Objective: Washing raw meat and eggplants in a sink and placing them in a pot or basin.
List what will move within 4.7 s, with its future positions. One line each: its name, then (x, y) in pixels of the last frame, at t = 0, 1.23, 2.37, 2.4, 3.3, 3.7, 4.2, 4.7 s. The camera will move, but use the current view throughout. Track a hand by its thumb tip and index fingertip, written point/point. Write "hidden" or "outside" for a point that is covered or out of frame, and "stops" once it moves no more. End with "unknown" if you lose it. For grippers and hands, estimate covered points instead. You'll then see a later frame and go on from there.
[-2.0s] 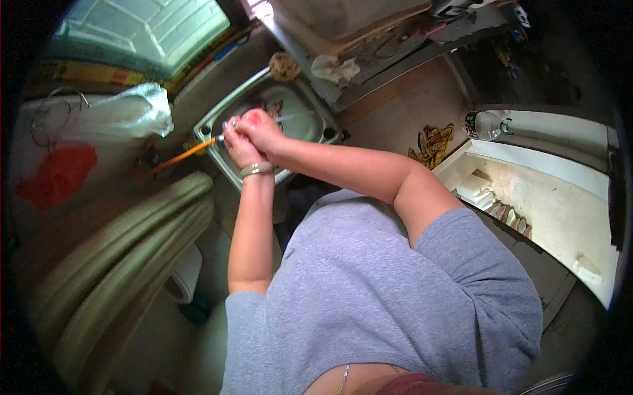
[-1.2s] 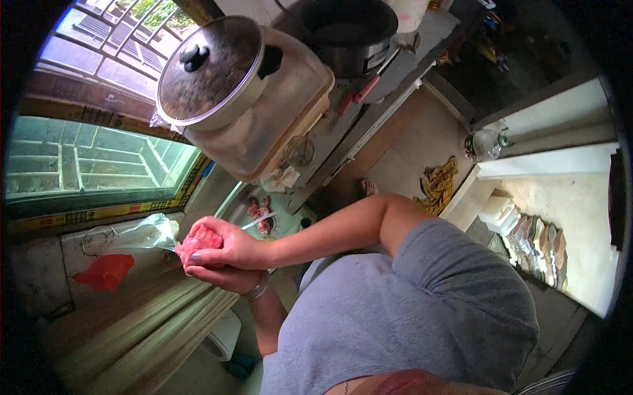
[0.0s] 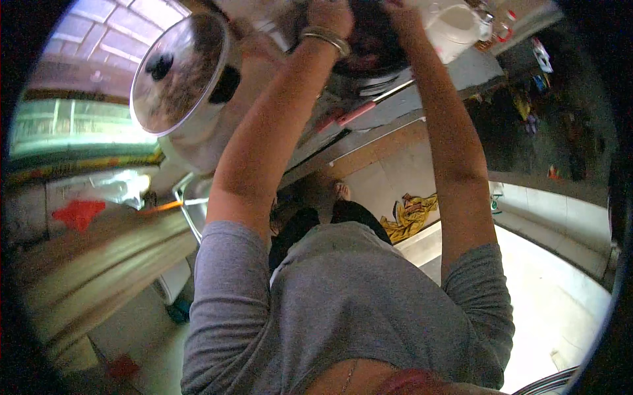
handful of raw meat pieces: hidden (216, 197) (206, 206) (205, 205) (211, 204) (222, 200) (211, 204) (207, 205)
left hand: (324, 6)/(317, 3) (216, 195)/(221, 192) (209, 205)/(214, 200) (209, 204)/(215, 199) (221, 196)/(218, 196) (209, 197)/(215, 199) (218, 203)/(220, 200) (209, 200)/(220, 197)
right hand: (370, 14)/(368, 6) (224, 188)/(222, 181) (213, 194)/(219, 196) (212, 195)/(217, 196) (227, 197)/(224, 198) (236, 188)/(241, 180) (222, 199)/(224, 198) (219, 206)/(216, 203)

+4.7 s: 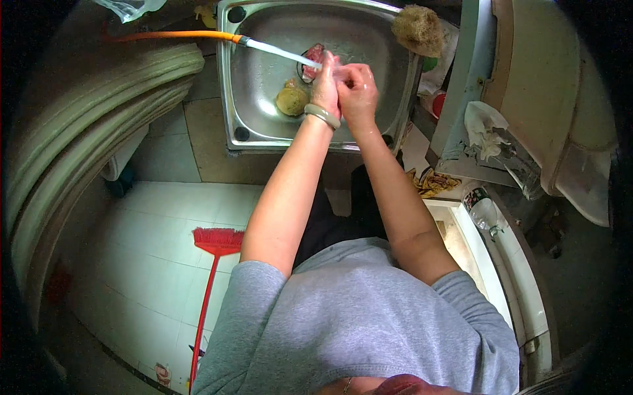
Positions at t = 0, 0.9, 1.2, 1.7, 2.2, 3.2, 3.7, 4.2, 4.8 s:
handful of raw meat pieces: (331, 67) (319, 82) (326, 91) (335, 75) (334, 77) (320, 73) (314, 84) (335, 80) (334, 83)
left hand: (322, 54)/(339, 59) (312, 61)/(310, 57) (327, 72)/(326, 61) (331, 60)/(338, 65) (320, 59)/(332, 60) (309, 52)/(313, 48) (302, 70)/(300, 73) (321, 67)/(322, 62) (317, 59)/(331, 64)
right hand: (340, 79)/(338, 70) (320, 68)/(332, 59) (332, 71)/(337, 69) (342, 52)/(336, 54) (342, 53)/(331, 56) (315, 63)/(312, 56) (332, 68)/(333, 59) (342, 55)/(337, 58) (341, 68)/(334, 57)

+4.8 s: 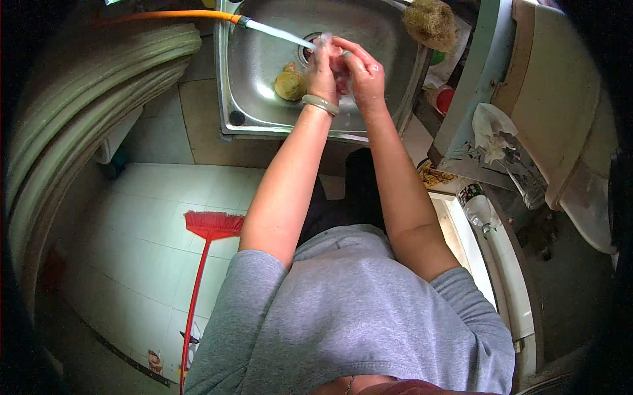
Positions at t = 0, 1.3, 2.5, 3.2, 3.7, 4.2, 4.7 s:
handful of raw meat pieces: (339, 69) (311, 63) (311, 67) (330, 55) (332, 46) (359, 47) (375, 68)
left hand: (323, 43)/(338, 49) (284, 36)/(301, 43) (270, 57)/(298, 43) (286, 45)/(318, 34) (334, 40)/(329, 32) (367, 55)/(354, 34) (384, 72)/(376, 63)
right hand: (348, 54)/(342, 43) (331, 48)/(335, 39) (337, 58)/(344, 40) (332, 91)/(324, 76) (343, 27)/(335, 28) (377, 48)/(352, 38) (390, 66)/(375, 63)

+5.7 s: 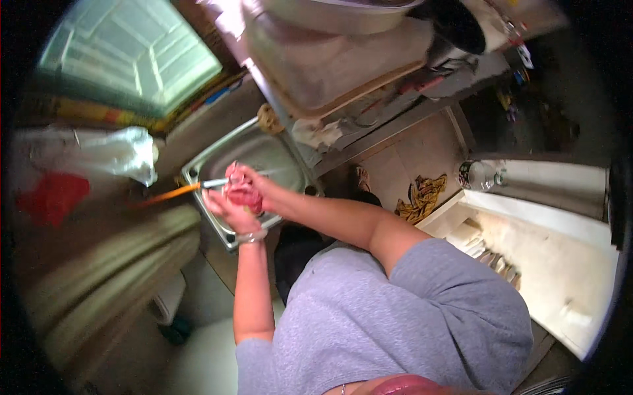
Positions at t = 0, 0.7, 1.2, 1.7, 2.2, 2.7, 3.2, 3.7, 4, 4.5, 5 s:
handful of raw meat pieces: (242, 192) (267, 186) (492, 10) (423, 9) (435, 27) (435, 27) hidden hidden hidden hidden hidden
left hand: (213, 192)/(211, 186) (253, 167)/(261, 150) (221, 190)/(229, 181) (237, 202)/(238, 196) (256, 192)/(255, 190) (265, 194)/(263, 192) (263, 196)/(265, 195) (246, 218)/(247, 217) (243, 215)/(236, 213) (244, 200)/(237, 196) (129, 193)/(129, 195)
right hand: (241, 166)/(235, 174) (299, 134)/(280, 148) outside outside/(417, 4) (440, 12)/(446, 12) (457, 34)/(455, 28) (475, 5)/outside (322, 197)/(318, 201) (259, 178)/(260, 183) (240, 175)/(248, 170) (240, 179)/(241, 179)

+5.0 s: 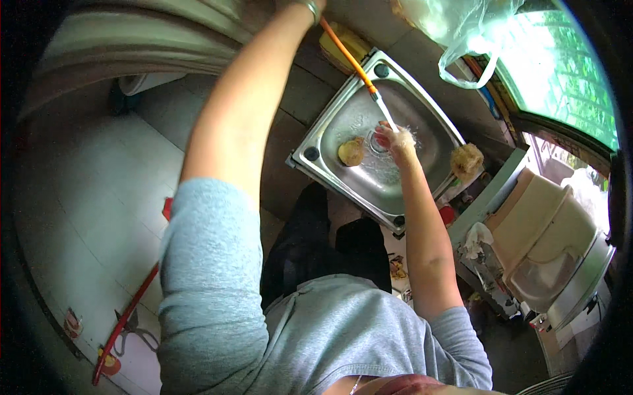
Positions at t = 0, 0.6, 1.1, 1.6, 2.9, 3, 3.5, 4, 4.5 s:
pink plastic basin: hidden hidden hidden hidden (368, 134) (369, 134) (358, 155) (309, 223) (344, 237)
bunch of purple eggplants: hidden hidden hidden hidden (361, 133) (362, 133) (349, 154) (298, 232) (325, 249)
right hand: (381, 125)/(378, 123) (401, 130)/(393, 126) (387, 143)/(379, 140) (368, 169)/(365, 165) (363, 154)/(367, 149) (364, 153)/(368, 149) (363, 177)/(364, 175) (340, 239)/(337, 234) (368, 257)/(360, 253)

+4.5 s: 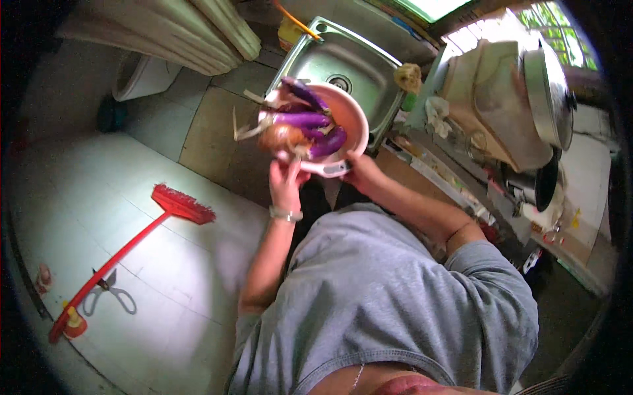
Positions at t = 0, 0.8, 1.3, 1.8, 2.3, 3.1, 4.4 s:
pink plastic basin: (316, 128) (352, 106) (342, 111) (406, 76) (392, 89) (352, 78) (346, 90)
bunch of purple eggplants: (300, 123) (379, 70) (364, 67) (349, 61) (337, 74) (302, 81) hidden
left hand: (296, 162)/(293, 158) (350, 70)/(350, 74) (271, 82)/(269, 81) (337, 68)/(348, 59) (328, 94)/(317, 87) (328, 96)/(314, 94) outside
right hand: (346, 154)/(338, 157) (360, 104)/(362, 99) (372, 112)/(369, 109) (425, 106)/(431, 100) (404, 127)/(409, 118) (356, 112)/(351, 104) (335, 122)/(336, 117)

